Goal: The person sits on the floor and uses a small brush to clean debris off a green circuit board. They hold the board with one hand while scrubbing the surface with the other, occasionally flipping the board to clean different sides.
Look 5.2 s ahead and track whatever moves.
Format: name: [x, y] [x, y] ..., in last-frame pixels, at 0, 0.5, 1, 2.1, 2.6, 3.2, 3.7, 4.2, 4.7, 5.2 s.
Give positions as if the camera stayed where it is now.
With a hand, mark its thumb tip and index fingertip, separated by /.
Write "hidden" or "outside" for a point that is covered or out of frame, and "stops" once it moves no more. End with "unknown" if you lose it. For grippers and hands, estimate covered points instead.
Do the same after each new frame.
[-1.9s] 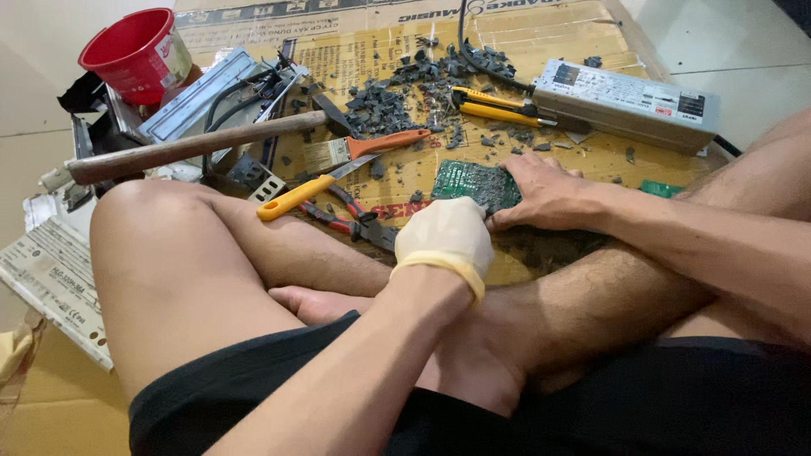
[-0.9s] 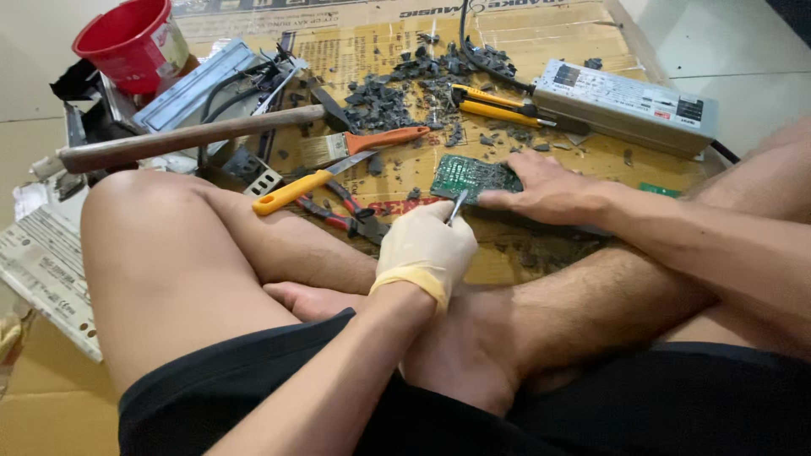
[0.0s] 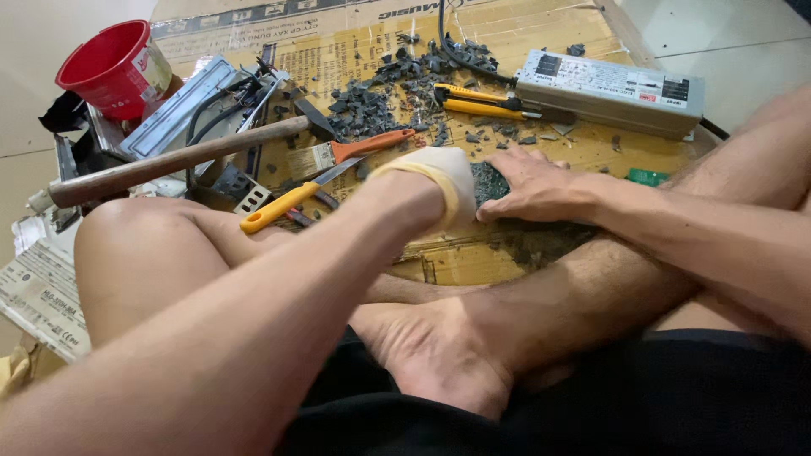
green circuit board in dark potting block: [499, 185] [490, 182] [493, 186] [492, 181] [489, 186] [487, 204] [484, 204] [488, 194] stops
small wooden-handled screwdriver: [454, 214] [462, 211] hidden hidden hidden [438, 219] hidden hidden hidden hidden
left hand: [465, 205]/[453, 211] [459, 216]/[467, 207] [460, 207]/[463, 209] [471, 208]/[468, 209] [490, 207]/[471, 211] [437, 224]/[448, 221] [424, 233]/[435, 236] [439, 225]/[442, 233] [438, 225]/[438, 233] [445, 217]/[452, 219]
right hand: [471, 216]/[483, 159] [474, 206]/[483, 162] [476, 209]/[486, 162] [476, 208]/[482, 162] [476, 217]/[482, 166] [463, 239]/[462, 182] [454, 236]/[455, 181] [460, 226]/[459, 174] stops

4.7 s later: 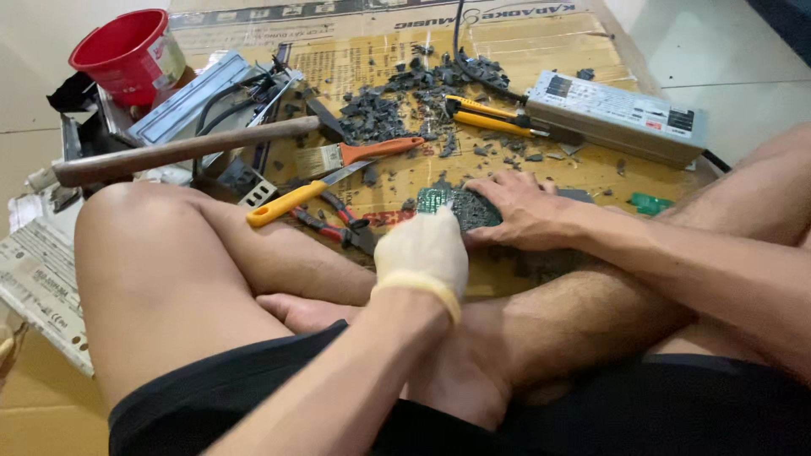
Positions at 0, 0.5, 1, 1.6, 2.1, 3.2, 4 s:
left hand: [446, 233]/[444, 241] [454, 226]/[459, 228] [447, 278]/[449, 260] [460, 263]/[453, 248] [456, 246]/[453, 239] [447, 244]/[451, 227] [437, 218]/[440, 220]

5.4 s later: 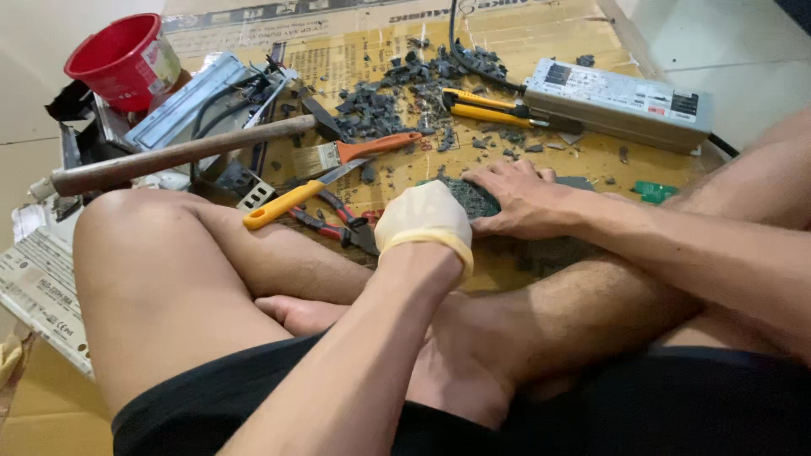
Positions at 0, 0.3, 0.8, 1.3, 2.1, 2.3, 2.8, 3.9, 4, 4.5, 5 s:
green circuit board in dark potting block: [497, 200] [497, 202] [500, 204] [505, 204] [525, 195] [523, 196] [524, 207] [510, 201] [518, 201] stops
orange-handled paintbrush: [354, 151] [354, 151] [354, 151] [354, 151] [380, 135] [417, 105] [490, 151] [526, 253] [479, 232] [483, 215] [514, 236]
small wooden-handled screwdriver: hidden hidden hidden [398, 204] [369, 221] stops
left hand: [446, 210]/[443, 212] [450, 223]/[447, 225] [414, 229]/[425, 226] [395, 206]/[403, 218] [383, 151]/[371, 146] [442, 117]/[435, 131] [494, 131]/[477, 146] [514, 258]/[512, 280] [488, 249]/[490, 262] [482, 224]/[488, 212] [500, 243]/[509, 233]
right hand: [467, 230]/[466, 180] [465, 231]/[465, 179] [455, 232]/[465, 178] [516, 243]/[513, 174] [539, 235]/[556, 169] [540, 233]/[554, 169] [541, 240]/[553, 175] [536, 237]/[548, 179] [542, 238]/[552, 178] stops

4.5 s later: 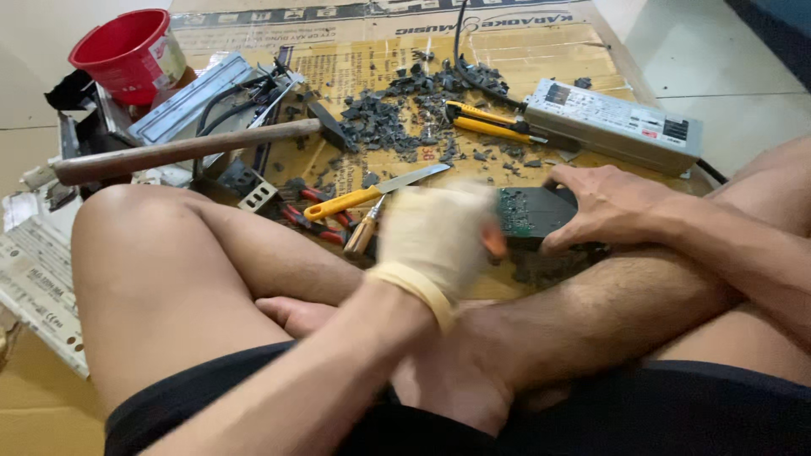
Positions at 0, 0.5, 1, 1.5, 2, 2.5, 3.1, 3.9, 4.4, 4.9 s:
green circuit board in dark potting block: [520, 212] [521, 212] [519, 214] [541, 134] [562, 128] [593, 104] [567, 115] [625, 99] [524, 163] [511, 199]
orange-handled paintbrush: [484, 222] [513, 243] [469, 228] [471, 214] [534, 227] [575, 218] [442, 158] [488, 139] [391, 145] [431, 243]
left hand: [482, 231]/[488, 220] [499, 251]/[507, 241] [462, 252]/[473, 254] [489, 215]/[480, 225] [547, 219]/[552, 232] [569, 206]/[572, 207] [469, 156]/[471, 165] [516, 138]/[505, 143] [405, 134]/[399, 139] [433, 225]/[436, 241]
right hand: [539, 252]/[549, 193] [537, 252]/[547, 195] [547, 249]/[548, 197] [543, 173]/[586, 140] [549, 158]/[607, 131] [582, 137]/[624, 125] [559, 143]/[612, 125] [628, 129]/[680, 102] [541, 164]/[573, 153] [626, 195]/[626, 186]

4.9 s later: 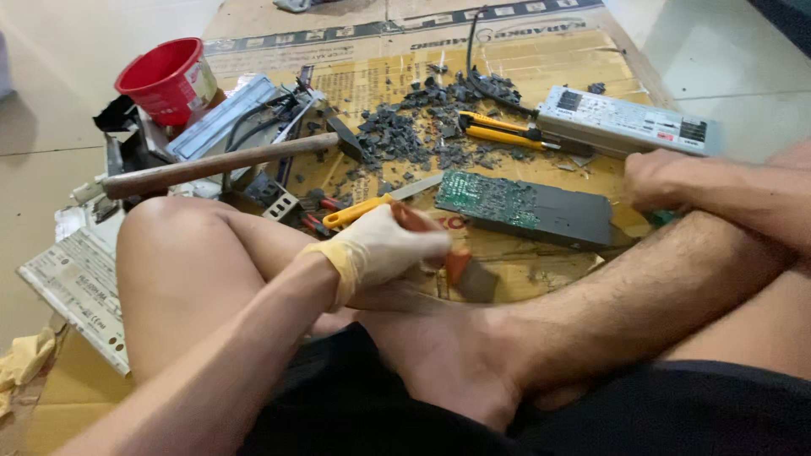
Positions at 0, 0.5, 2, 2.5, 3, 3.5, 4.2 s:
green circuit board in dark potting block: [522, 209] [522, 209] [522, 209] [522, 209] [531, 178] [598, 144] [542, 200]
orange-handled paintbrush: [441, 247] [432, 232] [419, 209] [411, 208] [363, 143] [458, 128] [361, 174]
left hand: [443, 230]/[447, 246] [444, 218]/[434, 247] [409, 193]/[411, 204] [404, 193]/[401, 203] [395, 143]/[389, 144] [487, 122]/[483, 132] [385, 186]/[388, 178]
right hand: [643, 197]/[643, 188] [639, 202]/[644, 198] [637, 166]/[640, 168] [381, 55]/[384, 71] [526, 217]/[547, 182] [583, 184]/[626, 144] [545, 235]/[559, 180]

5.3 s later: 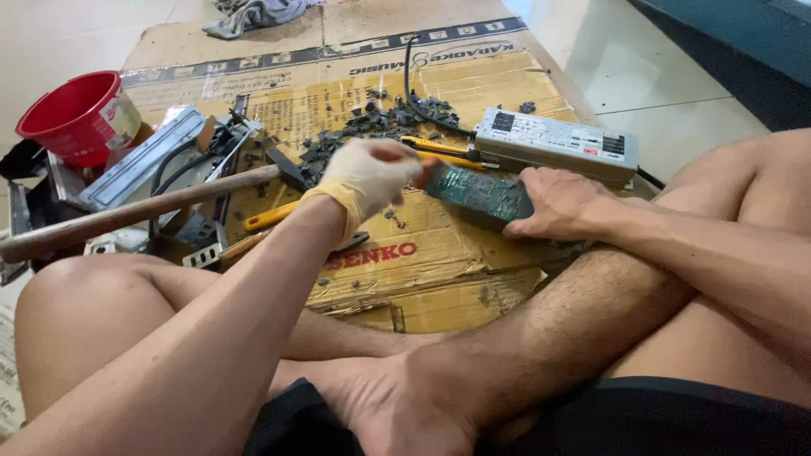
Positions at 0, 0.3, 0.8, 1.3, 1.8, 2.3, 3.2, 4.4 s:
green circuit board in dark potting block: [504, 199] [503, 201] [499, 205] [497, 202] [483, 216] [469, 234] [461, 243] [459, 239]
orange-handled paintbrush: [412, 163] [395, 210] [375, 223] [358, 184] [331, 177] [383, 256] stops
yellow-handled knife: [298, 208] [298, 208] [298, 208] [298, 208] [298, 208] [319, 201] [326, 221] [300, 232]
left hand: [415, 169]/[415, 163] [401, 204]/[398, 205] [387, 219]/[385, 214] [373, 185]/[372, 188] [340, 188]/[342, 167] [320, 218]/[336, 203] [340, 223]/[337, 220] [307, 240]/[306, 228]
right hand: [503, 238]/[527, 187] [499, 233]/[529, 190] [496, 236]/[526, 189] [502, 243]/[529, 192] [497, 243]/[503, 195] [470, 261]/[469, 209] [454, 273]/[457, 218] [447, 268]/[469, 217]

